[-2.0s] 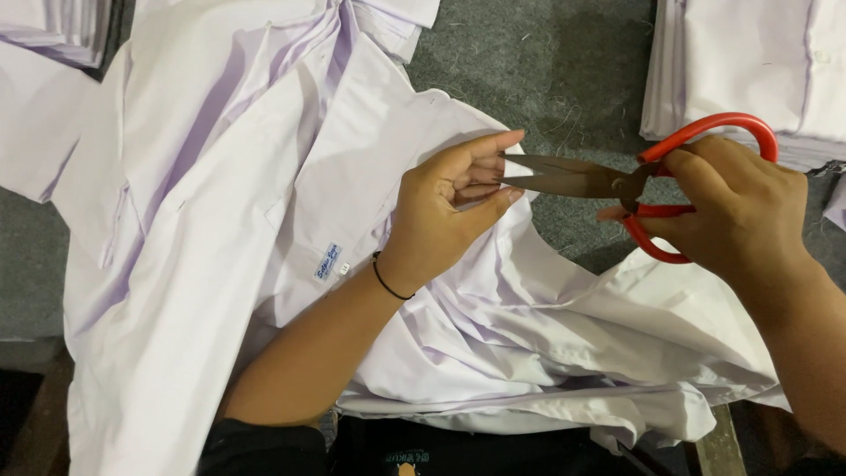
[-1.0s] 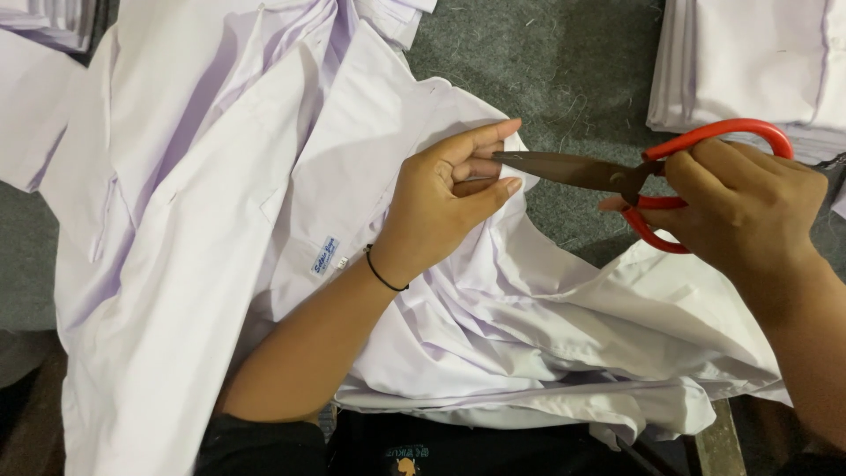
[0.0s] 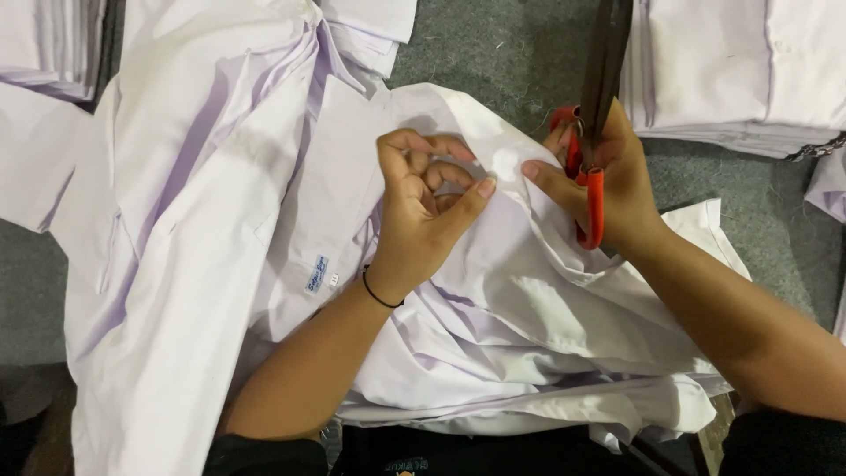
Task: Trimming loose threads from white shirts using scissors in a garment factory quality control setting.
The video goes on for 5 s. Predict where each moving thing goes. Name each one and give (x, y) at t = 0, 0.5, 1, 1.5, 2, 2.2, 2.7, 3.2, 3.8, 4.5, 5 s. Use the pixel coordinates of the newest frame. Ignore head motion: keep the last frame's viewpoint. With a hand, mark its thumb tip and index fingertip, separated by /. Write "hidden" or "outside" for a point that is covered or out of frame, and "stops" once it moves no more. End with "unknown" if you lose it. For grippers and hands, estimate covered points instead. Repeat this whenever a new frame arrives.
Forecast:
red-handled scissors: (591, 132) (572, 155) (616, 167) (619, 200) (621, 199) (620, 202) (621, 206) (615, 212) (613, 216) (609, 219) (599, 214)
left hand: (489, 186)/(431, 156) (510, 205)/(504, 173) (502, 202)/(502, 165) (500, 206)/(503, 167) (498, 206)/(501, 167) (498, 206)/(504, 167) (499, 205)/(501, 168) (500, 206)/(501, 169) (498, 198)/(500, 174) (463, 172)/(479, 190) (457, 166)/(477, 195)
right hand: (525, 167)/(565, 132) (522, 164)/(563, 135) (584, 182)/(635, 153) (621, 177)/(673, 204) (674, 183)/(680, 212) (644, 182)/(676, 212) (645, 189)/(665, 205) (635, 193)/(663, 221) (605, 206)/(653, 230) (596, 219)/(639, 214) (609, 207)/(631, 209)

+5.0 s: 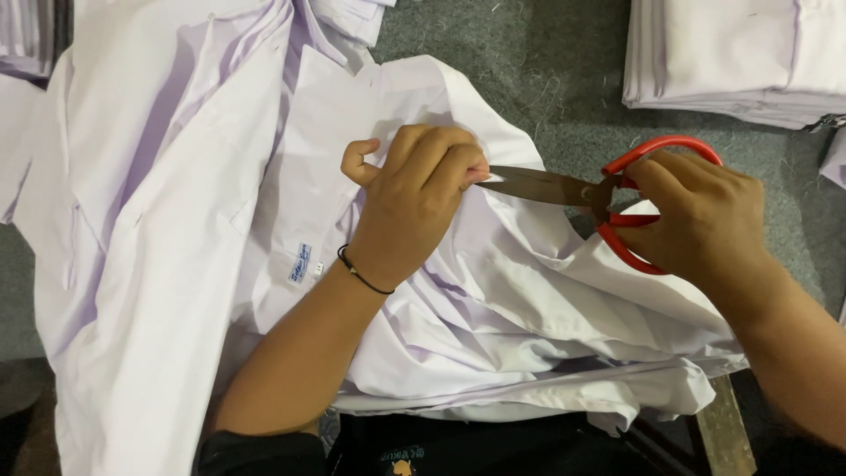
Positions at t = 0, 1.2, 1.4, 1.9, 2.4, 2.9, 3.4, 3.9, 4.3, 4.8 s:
red-handled scissors: (599, 196) (611, 126) (576, 128) (565, 153) (568, 155) (543, 119) (543, 62) (553, 57) (558, 30) (567, 33)
white shirt with blue label: (468, 262) (477, 263) (479, 262) (476, 260) (476, 261) (486, 252) (484, 246) (486, 248) stops
left hand: (442, 147)/(465, 179) (495, 201)/(457, 206) (499, 184)/(487, 185) (499, 183)/(507, 190) (505, 183)/(512, 191) (535, 226)/(504, 240) (528, 240)/(546, 215) (512, 248)/(497, 234) (527, 314)/(538, 291) (475, 392)/(491, 362)
right hand: (610, 188)/(634, 190) (580, 147)/(589, 137) (525, 183)/(556, 141) (524, 177)/(560, 147) (527, 174)/(563, 146) (537, 135)/(575, 109) (526, 97)/(587, 69) (534, 90)/(593, 62) (547, 82)/(600, 36) (546, 87)/(611, 45)

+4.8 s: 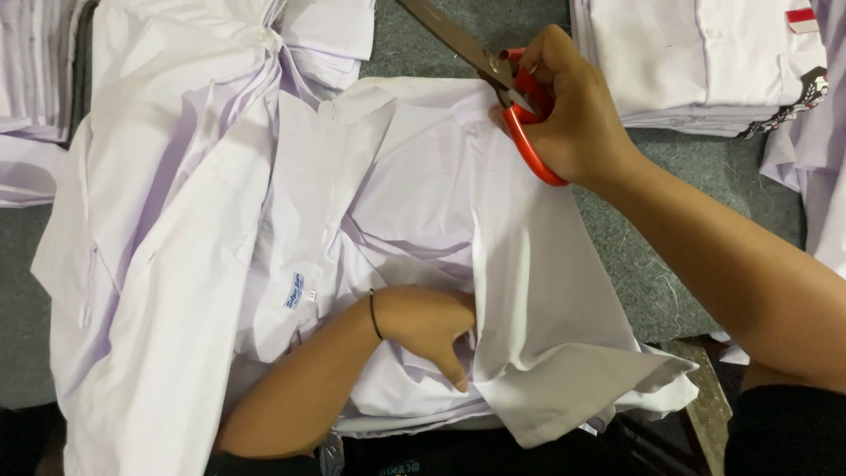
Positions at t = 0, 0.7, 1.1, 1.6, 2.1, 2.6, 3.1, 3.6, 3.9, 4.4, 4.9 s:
red-handled scissors: (502, 74) (531, 86) (534, 97) (591, 134) (591, 278) (594, 278) (588, 276) (592, 261) (589, 247) stops
white shirt with blue label: (460, 251) (446, 254) (440, 253) (432, 246) (419, 244) stops
left hand: (461, 390)/(476, 365) (463, 217)/(458, 226) (464, 216)/(470, 223) (467, 218)/(465, 221) (464, 221)/(467, 229) (465, 220)/(465, 228) (463, 221)/(465, 233) (460, 216)/(470, 224) (462, 220)/(473, 224) (463, 232)/(478, 220) (465, 234)/(478, 222)
right hand: (494, 117)/(537, 81) (497, 123)/(544, 97) (499, 128)/(542, 107) (580, 153)/(570, 151) (600, 293)/(576, 304) (603, 299)/(601, 309) (595, 292)/(597, 303) (589, 307)/(594, 247) (562, 277)/(614, 224) (554, 258)/(622, 235) (552, 257)/(635, 243)

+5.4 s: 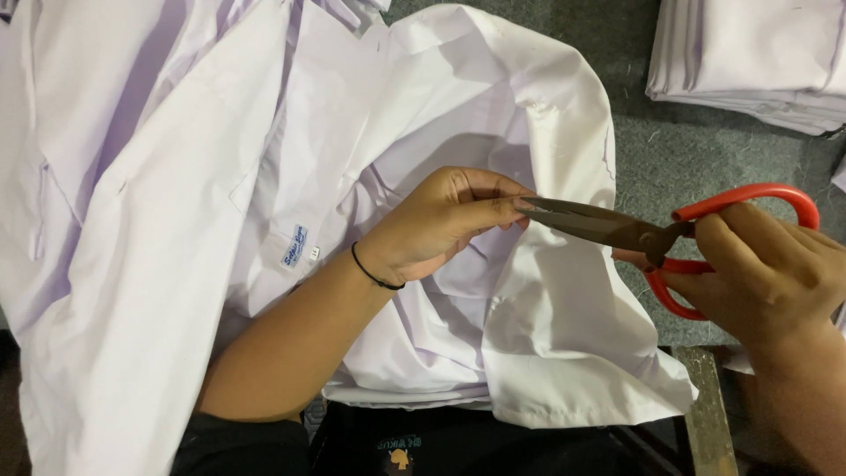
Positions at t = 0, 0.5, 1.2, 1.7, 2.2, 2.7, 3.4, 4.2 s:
right hand: (613, 247)/(711, 249) (606, 252)/(701, 225) (605, 256)/(691, 201) (603, 255)/(695, 228) (603, 244)/(708, 249) (604, 251)/(702, 241) (608, 243)/(700, 238) (604, 250)/(712, 255)

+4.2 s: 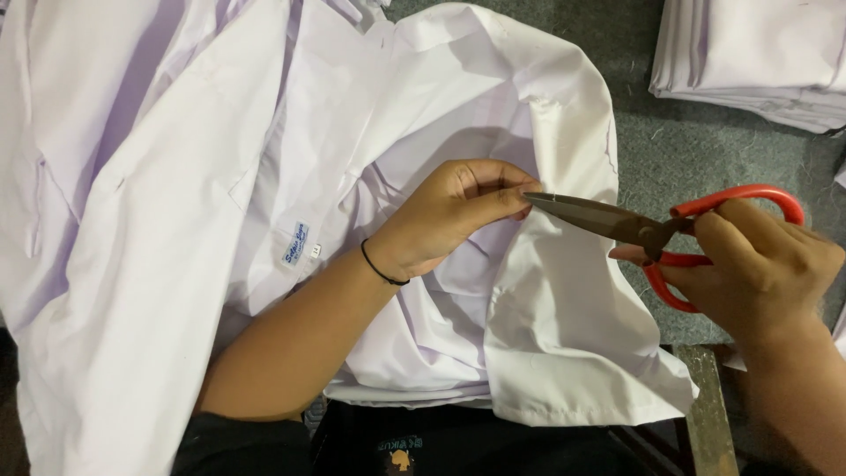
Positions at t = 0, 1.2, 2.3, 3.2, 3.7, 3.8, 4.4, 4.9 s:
red-handled scissors: (656, 235) (631, 220) (706, 131) (719, 136) (677, 299) (681, 307) (677, 303) (673, 303)
left hand: (529, 198)/(545, 190) (536, 212)/(544, 205) (553, 225)/(555, 209) (545, 211)/(551, 207) (553, 220)/(560, 216) stops
right hand: (607, 248)/(716, 254) (598, 235)/(642, 218) (631, 154)/(678, 128) (659, 161)/(690, 133) (714, 327)/(660, 336) (721, 339)/(662, 345) (706, 315)/(688, 364) (708, 319)/(612, 299)

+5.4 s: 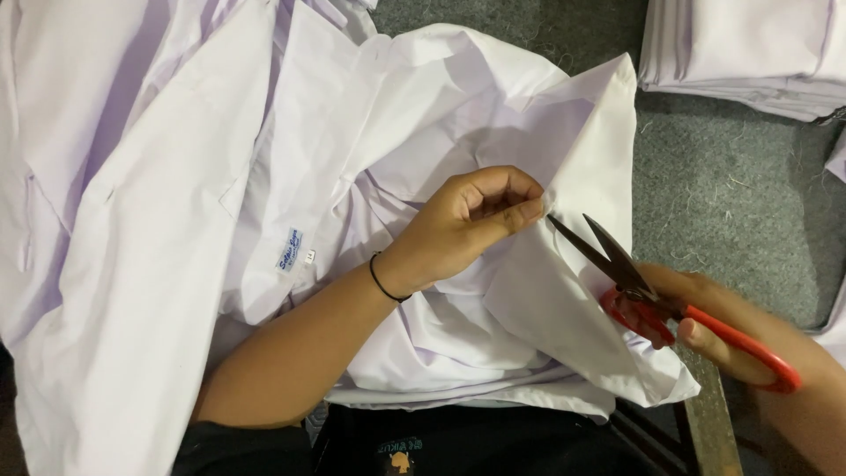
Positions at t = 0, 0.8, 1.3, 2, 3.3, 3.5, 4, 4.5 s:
red-handled scissors: (645, 295) (640, 299) (637, 298) (630, 298) (641, 290) (673, 264) (669, 266) (650, 259)
left hand: (538, 211)/(547, 210) (533, 216)/(545, 214) (531, 211)/(541, 214) (524, 197)/(524, 209) (545, 217)/(550, 210) (553, 238)/(558, 229) (561, 247)/(548, 205) (550, 242)/(533, 197)
right hand: (685, 321)/(607, 279) (675, 331)/(608, 315) (668, 335)/(608, 317) (641, 332)/(626, 319) (708, 290)/(636, 334) (737, 265)/(634, 279) (642, 325)/(686, 263) (602, 295)/(685, 238)

